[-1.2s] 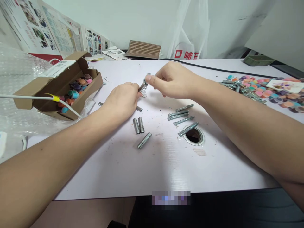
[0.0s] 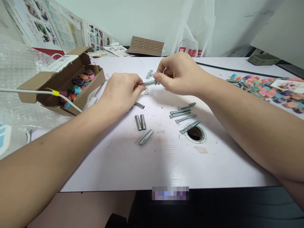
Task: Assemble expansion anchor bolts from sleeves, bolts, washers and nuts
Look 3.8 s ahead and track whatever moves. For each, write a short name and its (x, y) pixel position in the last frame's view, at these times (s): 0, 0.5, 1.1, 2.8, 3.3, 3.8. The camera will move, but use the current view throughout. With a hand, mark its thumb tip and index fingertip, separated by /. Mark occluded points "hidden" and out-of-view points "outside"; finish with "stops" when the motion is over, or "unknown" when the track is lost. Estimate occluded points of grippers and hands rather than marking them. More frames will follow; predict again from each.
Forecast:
sleeved anchor bolt: (149, 83) (149, 83) (148, 81) (167, 88) (164, 88) (163, 89)
right hand: (153, 76)/(162, 83) (153, 73)/(165, 86) (151, 68)/(161, 87) (152, 75)/(166, 91) (149, 77)/(163, 92) (148, 81)/(161, 94)

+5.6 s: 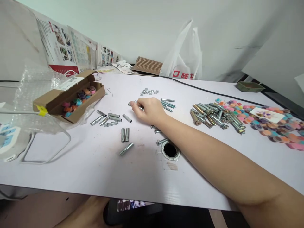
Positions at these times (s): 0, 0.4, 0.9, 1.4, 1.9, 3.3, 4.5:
sleeved anchor bolt: (142, 108) (139, 108) (139, 108) (139, 109) (137, 112) (139, 117) (145, 96)
black smartphone: hidden (158, 221) outside outside outside outside (157, 215)
right hand: (131, 105)/(139, 113) (130, 106)/(139, 114) (130, 104)/(138, 112) (130, 107)/(138, 114) (129, 111)/(139, 118) (128, 115)/(137, 121) (136, 96)/(151, 107)

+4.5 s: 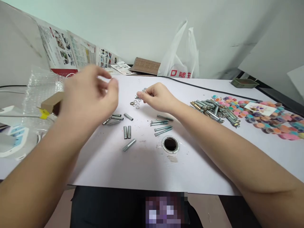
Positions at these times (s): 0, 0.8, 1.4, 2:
sleeved anchor bolt: (144, 92) (195, 102) hidden hidden
right hand: (136, 93)/(151, 102) (193, 101)/(199, 105) (174, 103)/(175, 103) (169, 103)/(171, 106)

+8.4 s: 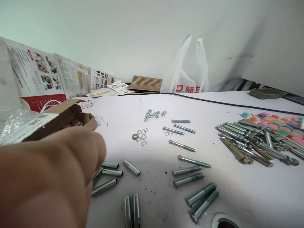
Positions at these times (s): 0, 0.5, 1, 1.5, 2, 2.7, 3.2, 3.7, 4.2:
bare steel bolt: hidden (117, 131) (131, 130) (144, 130) (143, 131) (138, 123) (143, 128) (147, 130) (145, 129)
thin steel washer: hidden hidden (149, 131) (142, 126) (142, 129) hidden hidden hidden hidden
small steel ring washer: (167, 134) (167, 134) (167, 134) (167, 134) (167, 134) (167, 134) (164, 135) (145, 120) hidden

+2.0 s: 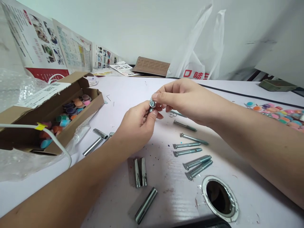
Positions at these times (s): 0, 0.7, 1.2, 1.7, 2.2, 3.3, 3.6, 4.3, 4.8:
bare steel bolt: (152, 107) (147, 99) (151, 105) (155, 108) (152, 107) (156, 108) (149, 102) (140, 89) (140, 96)
small steel ring washer: (171, 115) (171, 115) (169, 115) (155, 96) hidden hidden hidden hidden hidden
left hand: (159, 110)/(164, 112) (157, 105)/(158, 105) (165, 114)/(162, 110) (162, 118)/(164, 114) (160, 116)/(160, 110) (166, 118)/(166, 112) (160, 110)/(160, 107) (152, 95)/(162, 97) (143, 92)/(147, 98)
right hand: (150, 98)/(156, 108) (170, 108)/(169, 108) (171, 114)/(174, 114) (154, 92)/(159, 103) (165, 84)/(169, 93) (163, 97)/(165, 98) (170, 90)/(168, 90) (146, 97)/(154, 101) (145, 103)/(171, 110)

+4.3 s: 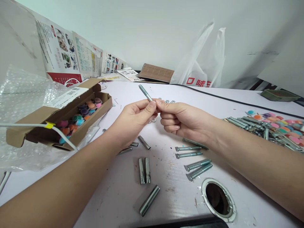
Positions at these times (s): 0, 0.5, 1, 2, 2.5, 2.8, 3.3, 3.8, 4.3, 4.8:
bare steel bolt: (148, 96) (148, 102) (150, 110) (146, 110) (147, 119) (144, 132) (155, 116) (145, 111) (153, 113) (153, 113)
steel expansion sleeve: (147, 170) (147, 170) (147, 170) (147, 170) (147, 170) (147, 170) (147, 170) (147, 164) (169, 94) (163, 97)
left hand: (159, 102)/(167, 104) (151, 98)/(153, 104) (148, 96)/(147, 106) (143, 99)/(138, 113) (149, 100)/(146, 112) (142, 97)/(143, 110) (156, 103)/(158, 118) (146, 100)/(150, 111) (155, 113)/(148, 118) (156, 113)/(150, 119)
right hand: (153, 103)/(160, 107) (152, 108)/(175, 115) (155, 120)/(164, 127) (147, 119)/(169, 127) (144, 118)/(167, 130) (142, 134)/(166, 138) (153, 118)/(161, 128) (141, 183)/(166, 181) (164, 98)/(177, 108) (160, 100)/(174, 111)

